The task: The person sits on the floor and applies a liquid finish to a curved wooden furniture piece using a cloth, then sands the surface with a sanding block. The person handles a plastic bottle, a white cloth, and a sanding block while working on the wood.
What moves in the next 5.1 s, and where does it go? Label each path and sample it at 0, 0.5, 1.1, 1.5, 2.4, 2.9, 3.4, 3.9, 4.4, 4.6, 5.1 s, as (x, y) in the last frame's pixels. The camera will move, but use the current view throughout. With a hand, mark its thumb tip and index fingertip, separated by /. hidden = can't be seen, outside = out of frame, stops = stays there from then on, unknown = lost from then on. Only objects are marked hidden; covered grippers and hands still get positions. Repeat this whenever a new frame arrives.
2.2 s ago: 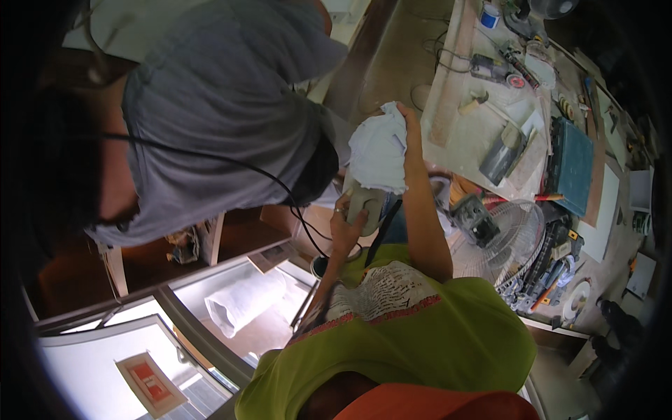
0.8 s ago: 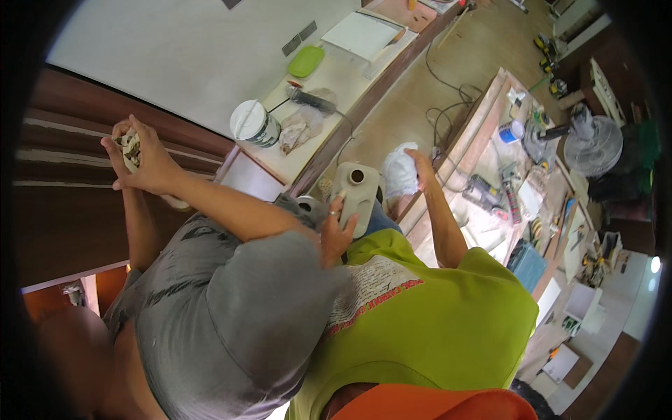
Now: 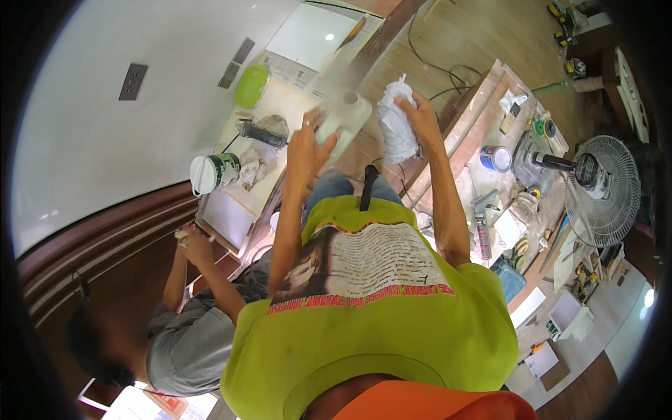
plastic jug with blue label: (340, 124) (385, 34) outside outside outside outside (419, 45) (408, 76) stops
white cloth: (397, 122) (427, 46) outside outside outside outside outside (418, 7) outside (422, 2) outside
left hand: (336, 135)/(318, 109) (384, 36)/(376, 14) outside outside outside outside (421, 45)/(404, 53) (411, 76)/(400, 89) (408, 84)/(400, 98) (410, 84)/(403, 97) (407, 80)/(400, 92)
right hand: (396, 100)/(393, 94) (425, 28)/(423, 25) outside outside outside outside outside outside outside outside outside

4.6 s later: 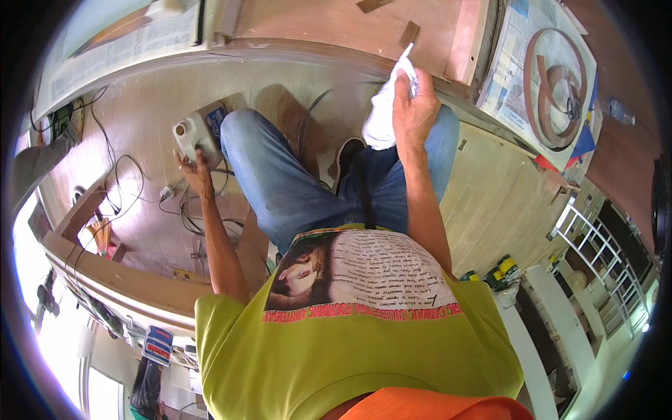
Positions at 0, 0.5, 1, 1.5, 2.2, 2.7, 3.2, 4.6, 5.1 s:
white cloth: (386, 108) (410, 111) (423, 117) (390, 101) (398, 103) (403, 106) (339, 85) (268, 82) (312, 87)
left hand: (198, 149)/(176, 151) (194, 144)/(169, 147) (195, 138)/(170, 142) (196, 137)/(173, 140) (198, 138)/(178, 139) (198, 137)/(178, 138) (198, 139)/(179, 139) (202, 137)/(183, 137) (203, 139)/(185, 139)
right hand: (406, 77)/(413, 72) (431, 82)/(435, 78) (434, 85)/(440, 80) (415, 76)/(423, 71) (424, 73)/(432, 67) (425, 71)/(434, 68) (353, 59)/(363, 52) (258, 45)/(269, 34) (305, 49)/(315, 39)

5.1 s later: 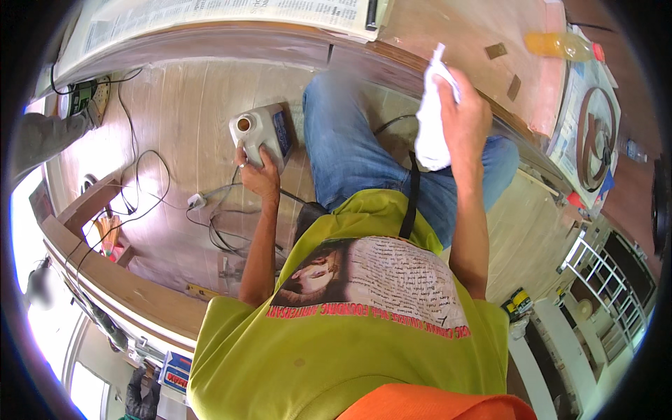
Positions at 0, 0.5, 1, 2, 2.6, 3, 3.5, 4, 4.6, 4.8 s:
white cloth: (433, 115) (426, 110) (397, 99) (428, 117) (405, 101) (400, 101) (380, 95) (469, 148) (493, 138) (451, 113)
right hand: (437, 77)/(441, 69) (423, 71)/(424, 62) (387, 52)/(390, 42) (419, 73)/(420, 61) (402, 63)/(402, 51) (401, 62)/(403, 49) (377, 55)/(381, 43) (506, 141)/(505, 138) (520, 136)/(525, 138) (490, 113)/(496, 115)

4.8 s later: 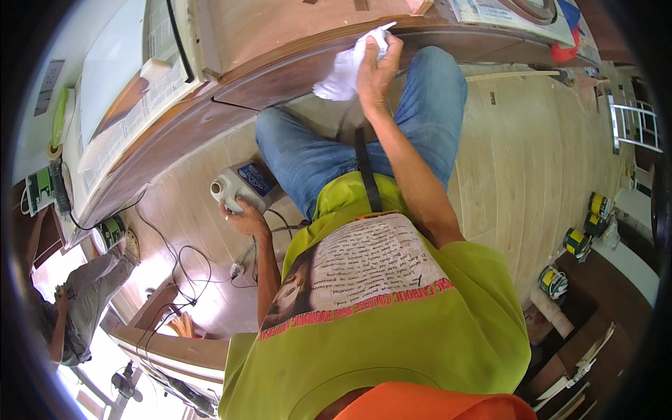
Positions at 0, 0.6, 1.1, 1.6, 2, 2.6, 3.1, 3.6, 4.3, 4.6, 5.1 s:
white cloth: (349, 68) (330, 78) (253, 107) (256, 111) (236, 121) (235, 134) (303, 87) (311, 83) (295, 89) stops
right hand: (377, 39)/(389, 36) (343, 44)/(352, 39) (250, 85)/(256, 77) (244, 87)/(252, 80) (222, 99)/(230, 94) (222, 105)/(230, 101) (277, 58)/(286, 47) (282, 58)/(280, 50) (281, 65)/(247, 63) (284, 64)/(255, 62) (281, 66)/(254, 66)

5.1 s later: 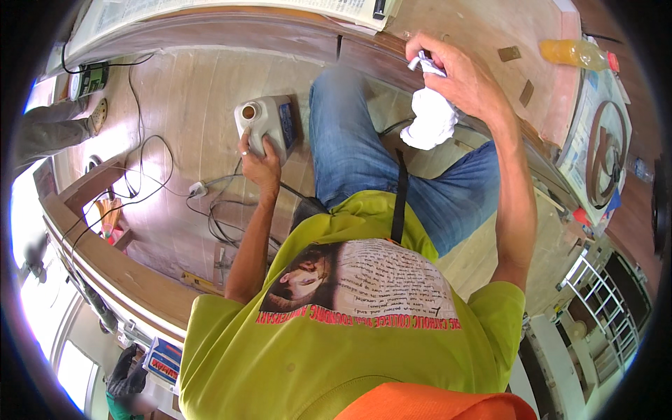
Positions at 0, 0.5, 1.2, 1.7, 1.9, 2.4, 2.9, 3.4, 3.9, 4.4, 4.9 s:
plastic jug with blue label: (266, 126) (267, 125) (265, 132) (274, 134) (274, 137) (267, 132) (267, 144) stops
white cloth: (429, 111) (429, 110) (392, 98) (418, 130) (427, 129) (393, 157) (385, 170) (418, 175) (435, 169) (502, 92) (450, 66)
left hand: (265, 137)/(246, 130) (266, 137)/(247, 129) (267, 134)/(247, 127) (260, 128)/(241, 120) (256, 130)/(237, 121) (247, 127)/(223, 122) (227, 133)/(196, 133) (439, 148)/(403, 98) (450, 154)/(424, 121) (382, 158)/(331, 128) (333, 203)/(274, 192)
right hand: (434, 77)/(411, 50) (434, 77)/(418, 55) (404, 58)/(408, 53) (473, 90)/(471, 87) (459, 84)/(456, 77) (402, 94)/(396, 92) (378, 112)/(370, 110) (427, 114)/(414, 99) (449, 128)/(406, 101) (501, 61)/(481, 33) (405, 42)/(398, 21)

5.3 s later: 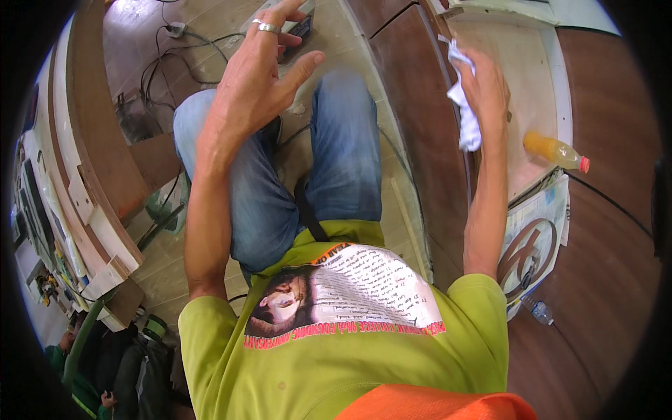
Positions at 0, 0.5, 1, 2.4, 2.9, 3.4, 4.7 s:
white cloth: (464, 97) (467, 103) (463, 80) (387, 46) (375, 28) (527, 57) (496, 65)
left hand: (314, 57)/outside (322, 67)/(311, 5) (325, 72)/outside (282, 102)/(277, 42) (285, 94)/(287, 37) (300, 90)/(301, 42) (266, 118)/(270, 107)
right hand: (460, 56)/(459, 47) (463, 58)/(462, 47) (456, 39)/(459, 32) (417, 33)/(418, 27) (406, 18)/(408, 12) (539, 37)/(532, 25) unknown

